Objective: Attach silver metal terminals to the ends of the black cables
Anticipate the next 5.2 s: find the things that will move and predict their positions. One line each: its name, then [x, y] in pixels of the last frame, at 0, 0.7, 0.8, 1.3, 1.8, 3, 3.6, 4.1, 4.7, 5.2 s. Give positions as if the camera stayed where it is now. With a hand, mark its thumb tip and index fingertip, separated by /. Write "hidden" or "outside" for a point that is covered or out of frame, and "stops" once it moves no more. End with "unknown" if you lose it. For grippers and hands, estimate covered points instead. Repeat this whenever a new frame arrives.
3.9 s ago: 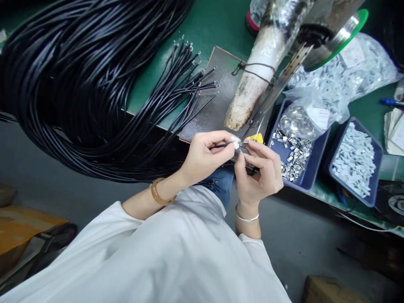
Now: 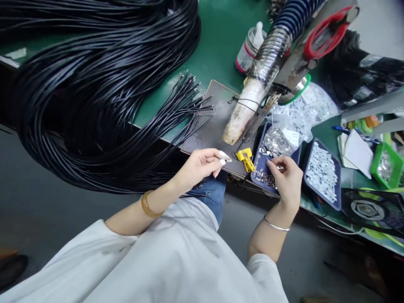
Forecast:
black cable: [211, 160] [222, 167] [221, 168] [219, 173] [216, 165] [220, 152] [218, 156] [218, 157] [218, 155] [220, 158]
silver metal terminal: [268, 162] [252, 169] [242, 169] [236, 169] [233, 168] [237, 153] [235, 157] stops
thin solder wire: [275, 139] hidden hidden hidden [256, 148] hidden [255, 141] [254, 142] [259, 142] [255, 141]
left hand: [230, 164]/[230, 163] [243, 173]/[237, 173] [243, 173]/[237, 173] [233, 172]/[234, 176] [236, 170]/[233, 169] [232, 157]/[236, 158] [232, 159]/[233, 159] [235, 159]/[234, 159] [234, 159]/[232, 159] [235, 161]/[236, 160]
right hand: [270, 162]/[272, 165] [258, 172]/[259, 176] [244, 173]/[242, 173] [238, 173]/[236, 171] [250, 175]/[249, 171] [237, 161]/[238, 161] [235, 163]/[236, 164] [243, 167]/[245, 164] [238, 165]/[239, 167] [237, 165]/[238, 165]

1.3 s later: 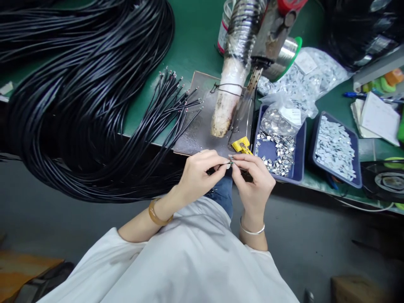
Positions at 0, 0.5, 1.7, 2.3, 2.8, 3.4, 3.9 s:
black cable: [213, 169] [208, 161] [210, 147] [210, 151] [209, 153] [208, 151] [211, 153]
silver metal terminal: [230, 162] [227, 162] [228, 145] [227, 150] stops
thin solder wire: hidden [246, 136] hidden [246, 128] [245, 130] [249, 128] [245, 129]
left hand: [228, 166]/[231, 169] [230, 163]/[227, 162] [224, 150]/[228, 151] [225, 152]/[226, 152] [227, 152]/[226, 152] [226, 152]/[225, 152] [227, 154]/[229, 152]
right hand: [234, 166]/[231, 164] [245, 166]/[242, 163] [231, 153]/[229, 153] [229, 156]/[229, 157] [237, 158]/[238, 155] [232, 158]/[232, 159] [231, 157]/[231, 157]

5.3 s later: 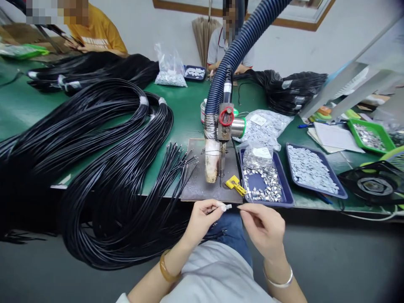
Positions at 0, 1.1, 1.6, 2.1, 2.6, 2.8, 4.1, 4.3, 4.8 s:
black cable: [211, 210] [211, 205] [221, 219] [209, 204] [211, 199] [211, 197] [219, 219] hidden hidden
silver metal terminal: [229, 206] [224, 198] [239, 208] [225, 201] [226, 193] [225, 191] [232, 216] hidden hidden
thin solder wire: hidden [233, 168] hidden hidden hidden hidden [259, 185] [267, 175] hidden
left hand: [228, 207]/[227, 209] [223, 203]/[226, 200] [230, 213]/[240, 210] [221, 200]/[222, 205] [226, 197]/[225, 196] [224, 195]/[226, 195] [226, 220]/[230, 222] [204, 201]/[206, 197] [171, 195]/[172, 194]
right hand: [241, 210]/[238, 210] [227, 201]/[224, 202] [255, 197]/[256, 199] [241, 200]/[238, 191] [234, 199]/[233, 200] [229, 198]/[229, 199] [255, 202]/[255, 205] [268, 184]/[272, 186] [259, 180]/[260, 180]

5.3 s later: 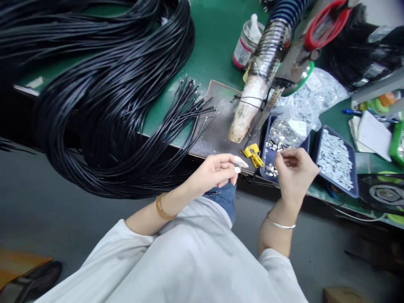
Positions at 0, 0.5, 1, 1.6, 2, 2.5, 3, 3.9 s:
black cable: [225, 167] [226, 167] [228, 174] [224, 158] [226, 155] [226, 152] [226, 154] [225, 160]
silver metal terminal: [278, 152] [244, 164] [244, 168] [243, 159] [243, 154] [244, 149] [245, 152] [243, 157]
left hand: [246, 172]/[246, 170] [249, 172]/[243, 170] [241, 170]/[244, 173] [243, 162]/[242, 161] [243, 157]/[241, 159] [240, 153]/[242, 155] [240, 154]/[242, 156] [241, 161]/[239, 161]
right hand: [277, 155]/[278, 157] [246, 166]/[244, 166] [247, 169]/[247, 170] [251, 166]/[252, 165] [244, 164]/[245, 164] [244, 159]/[247, 159] [245, 159]/[247, 159] [244, 163]/[247, 163]

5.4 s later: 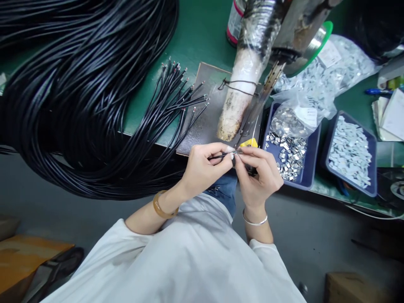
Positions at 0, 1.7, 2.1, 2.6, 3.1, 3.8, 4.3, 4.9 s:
black cable: [217, 157] [215, 186] hidden hidden hidden hidden hidden hidden
black cable: hidden hidden [174, 145] [175, 184] [207, 163] [218, 170] [218, 175] [213, 161]
silver metal terminal: [236, 151] [234, 187] hidden hidden hidden hidden hidden hidden
silver metal terminal: hidden hidden hidden hidden [274, 151] [241, 164] [240, 170] [234, 161]
thin solder wire: [255, 130] [305, 164] [288, 134] [283, 125] [277, 116] [250, 134] stops
left hand: [232, 157]/[235, 158] [220, 190]/[225, 189] [179, 144]/[182, 137] [195, 190]/[204, 185] [227, 165]/[225, 162] [246, 173]/[240, 175] [242, 174]/[237, 179] [234, 163]/[234, 164]
right hand: [238, 158]/[237, 158] [263, 174]/[267, 175] [281, 155]/[284, 159] [286, 150]/[290, 154] [275, 152]/[278, 155] [241, 166]/[239, 167] [242, 169]/[240, 171] [242, 168]/[242, 168]

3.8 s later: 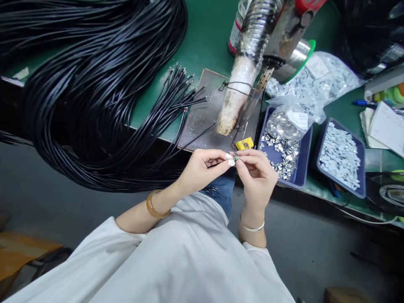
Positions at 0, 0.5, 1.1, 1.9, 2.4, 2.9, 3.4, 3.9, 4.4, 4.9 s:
black cable: [215, 162] [215, 167] [211, 154] [214, 148] stops
silver metal terminal: [236, 157] [236, 163] [230, 154] [232, 145] stops
thin solder wire: [245, 130] [249, 128] [247, 130] [251, 127] [251, 127] [248, 127] [249, 126] [251, 125] [252, 125] [248, 126]
left hand: [240, 165]/[235, 167] [237, 165]/[232, 172] [230, 156]/[230, 157] [229, 149]/[232, 150] [228, 149]/[230, 151] [229, 148]/[233, 148] stops

